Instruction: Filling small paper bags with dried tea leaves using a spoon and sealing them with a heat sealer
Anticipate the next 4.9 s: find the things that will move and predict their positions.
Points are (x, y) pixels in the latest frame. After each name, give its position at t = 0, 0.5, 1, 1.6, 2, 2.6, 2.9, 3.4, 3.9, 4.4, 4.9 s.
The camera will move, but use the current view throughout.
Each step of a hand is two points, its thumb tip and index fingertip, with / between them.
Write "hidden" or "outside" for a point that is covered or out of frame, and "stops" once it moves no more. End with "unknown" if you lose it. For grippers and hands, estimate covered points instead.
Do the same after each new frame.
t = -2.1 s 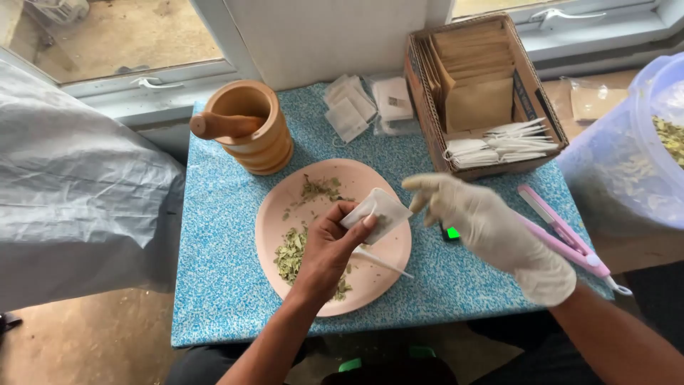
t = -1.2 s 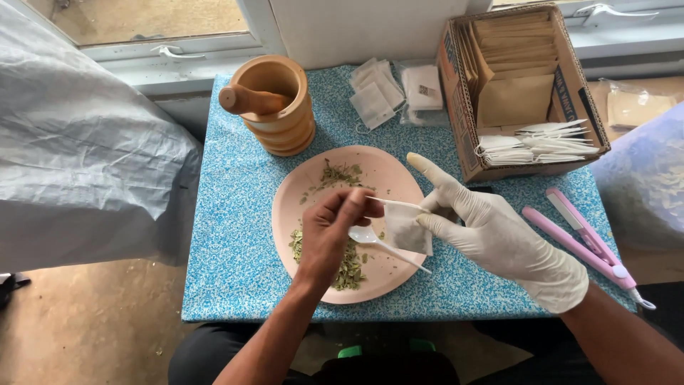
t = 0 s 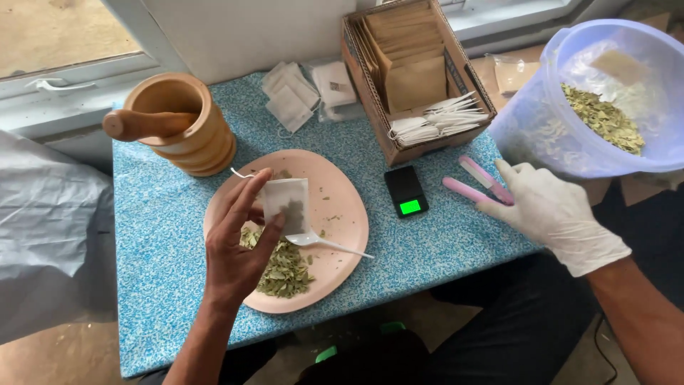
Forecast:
white tea bag filled with leaves: (286, 205) (303, 219) (303, 222) (316, 219) (322, 221) (321, 222) hidden hidden hidden (301, 212) (301, 213)
pink heat sealer: (494, 192) (490, 192) (346, 205) (342, 203) (340, 203) (341, 205) (336, 211) (330, 214) (328, 212) (328, 197) (327, 195)
left hand: (281, 217)/(265, 174) (301, 230)/(281, 188) (304, 230)/(281, 190) (314, 224)/(298, 187) (318, 225)/(301, 188) (317, 228)/(299, 190) (317, 227)/(301, 191) (315, 230)/(301, 207) (311, 230)/(298, 204) (292, 219)/(292, 208) (297, 220)/(293, 207)
right hand: (475, 204)/(499, 172) (491, 209)/(487, 182) (353, 219)/(341, 190) (350, 217)/(334, 195) (345, 215)/(332, 197) (346, 218)/(335, 196) (345, 223)/(330, 194) (335, 221)/(322, 195) (340, 222)/(329, 197) (339, 214)/(322, 193) (339, 206)/(320, 198)

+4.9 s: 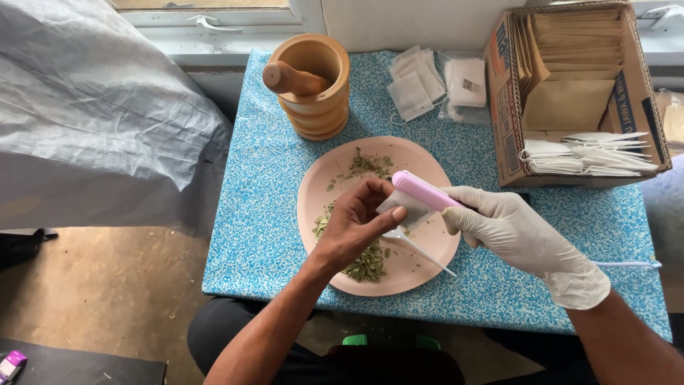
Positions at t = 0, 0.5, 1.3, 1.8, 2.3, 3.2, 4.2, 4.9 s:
left hand: (402, 214)/(397, 199) (411, 217)/(414, 203) (412, 214)/(416, 196) (419, 210)/(415, 199) (416, 210)/(412, 199) (405, 206)/(399, 199) (399, 203)/(399, 204) (399, 209)/(396, 205)
right hand: (447, 214)/(423, 198) (442, 217)/(420, 198) (437, 219)/(422, 195) (431, 214)/(425, 187) stops

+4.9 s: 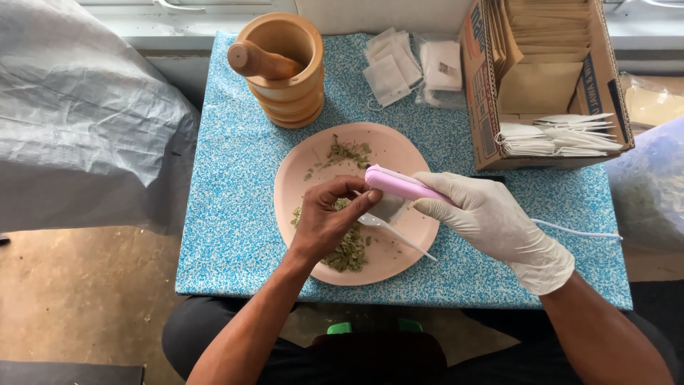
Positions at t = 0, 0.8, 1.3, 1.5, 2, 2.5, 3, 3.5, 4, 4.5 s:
white tea bag filled with leaves: (387, 203) (382, 190) (356, 177) (351, 172) (350, 173) (376, 193) (379, 202) (377, 192) (524, 96) (559, 91)
pink heat sealer: (416, 189) (462, 192) (568, 205) (572, 211) (564, 215) (574, 223) stops
left hand: (380, 196)/(376, 192) (370, 192)/(373, 191) (344, 180)/(345, 174) (339, 175)/(340, 172) (338, 179)/(339, 171) (358, 196)/(358, 190) (367, 207)/(365, 201) (365, 196)/(362, 193) (315, 165)/(316, 156) (285, 155)/(290, 152)
right hand: (416, 198)/(407, 174) (464, 215)/(450, 173) (564, 223)/(557, 185) (564, 229)/(567, 197) (552, 234)/(568, 213) (568, 211)/(558, 188) (362, 211)/(348, 139) (386, 191)/(371, 160) (550, 83)/(536, 77) (577, 79)/(568, 84)

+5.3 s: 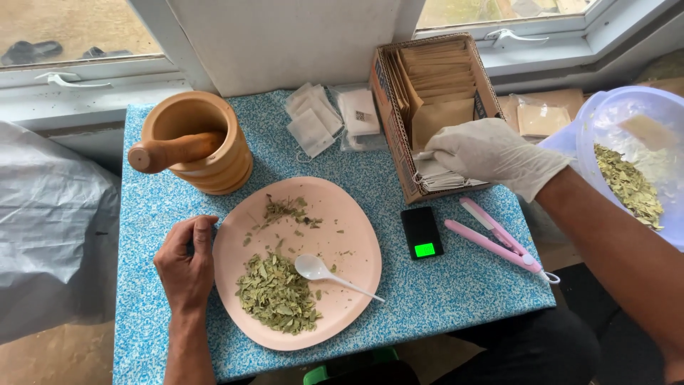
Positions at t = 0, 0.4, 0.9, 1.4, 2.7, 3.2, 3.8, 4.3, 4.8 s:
white tea bag with string: (310, 133) (310, 133) (310, 133) (310, 133) (310, 133) (310, 133) (303, 133) (310, 130) (299, 255)
left hand: (204, 221)/(214, 219) (202, 218)/(217, 218) (198, 219)/(214, 219) (203, 226)/(217, 222) (196, 222)/(208, 215) (199, 222)/(208, 214) (196, 220)/(206, 213) (190, 231)/(192, 219) (304, 272)/(297, 253)
right hand: (432, 153)/(428, 154) (424, 159)/(422, 159) (406, 157)/(424, 173) (406, 155)/(409, 145) (342, 228)/(328, 220) (344, 174)/(333, 164) (302, 137)/(308, 132) (315, 122)/(310, 110) (302, 253)/(289, 200)

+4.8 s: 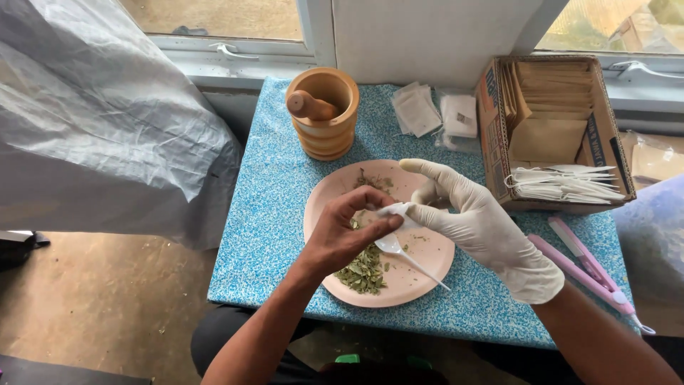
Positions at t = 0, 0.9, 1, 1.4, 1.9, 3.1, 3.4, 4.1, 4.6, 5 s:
white plastic spoon: (408, 259) (408, 259) (408, 259) (408, 259) (408, 259) (404, 248) (425, 237) (452, 260) (437, 252) (433, 245)
white tea bag with string: (398, 213) (388, 233) (385, 233) (377, 233) (379, 232) (317, 203) (336, 193) (348, 204) (356, 209) (372, 213)
left hand: (402, 226)/(398, 210) (381, 216)/(395, 223) (382, 216)/(396, 223) (391, 266)/(393, 198) (389, 256)/(393, 205) (322, 216)/(324, 188) (345, 205)/(338, 180) (358, 216)/(345, 194) (369, 222)/(353, 196) (379, 228)/(378, 190)
right hand: (402, 211)/(400, 166) (401, 237)/(392, 215) (400, 234)/(387, 216) (395, 226)/(382, 224) (395, 234)/(380, 231) (407, 250)/(420, 247) (438, 241)/(431, 231) (481, 250)/(463, 257) (448, 255)/(437, 247) (443, 241)/(436, 242)

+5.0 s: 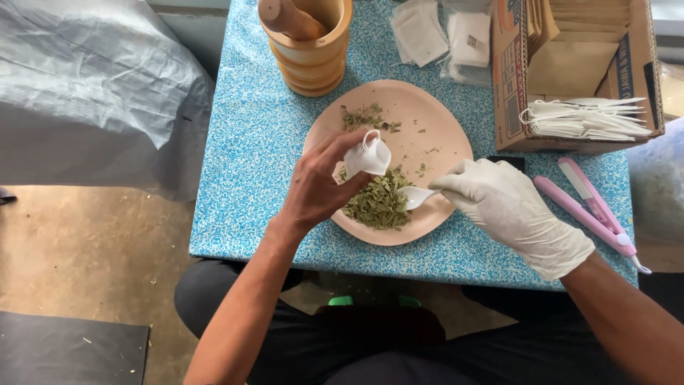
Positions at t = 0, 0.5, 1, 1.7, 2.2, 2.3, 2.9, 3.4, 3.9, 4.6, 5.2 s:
white plastic spoon: (434, 191) (454, 174) (450, 161) (424, 143) (445, 166) (435, 174) (439, 172) (436, 148) (415, 141) (432, 158) (437, 169)
white tea bag with string: (368, 157) (371, 175) (375, 178) (360, 169) (321, 148) (326, 151) (345, 160) (360, 172) (355, 166) (324, 144) (348, 160)
left hand: (375, 174)/(375, 130) (375, 188)/(377, 149) (378, 193)/(382, 151) (364, 186)/(365, 142) (331, 162)/(321, 121) (336, 165)/(327, 124) (350, 178)/(347, 140) (368, 190)/(368, 148) (359, 183)/(356, 145) (340, 162)/(324, 121) (365, 180)/(351, 142)
right hand: (444, 186)/(436, 188) (469, 178)/(448, 167) (466, 164)/(446, 152) (462, 120)/(462, 153) (458, 161)/(460, 169) (447, 173)/(445, 181) (450, 170)/(434, 169) (447, 150)/(428, 141) (464, 106)/(459, 139) (444, 153)/(438, 158) (446, 169)/(431, 167)

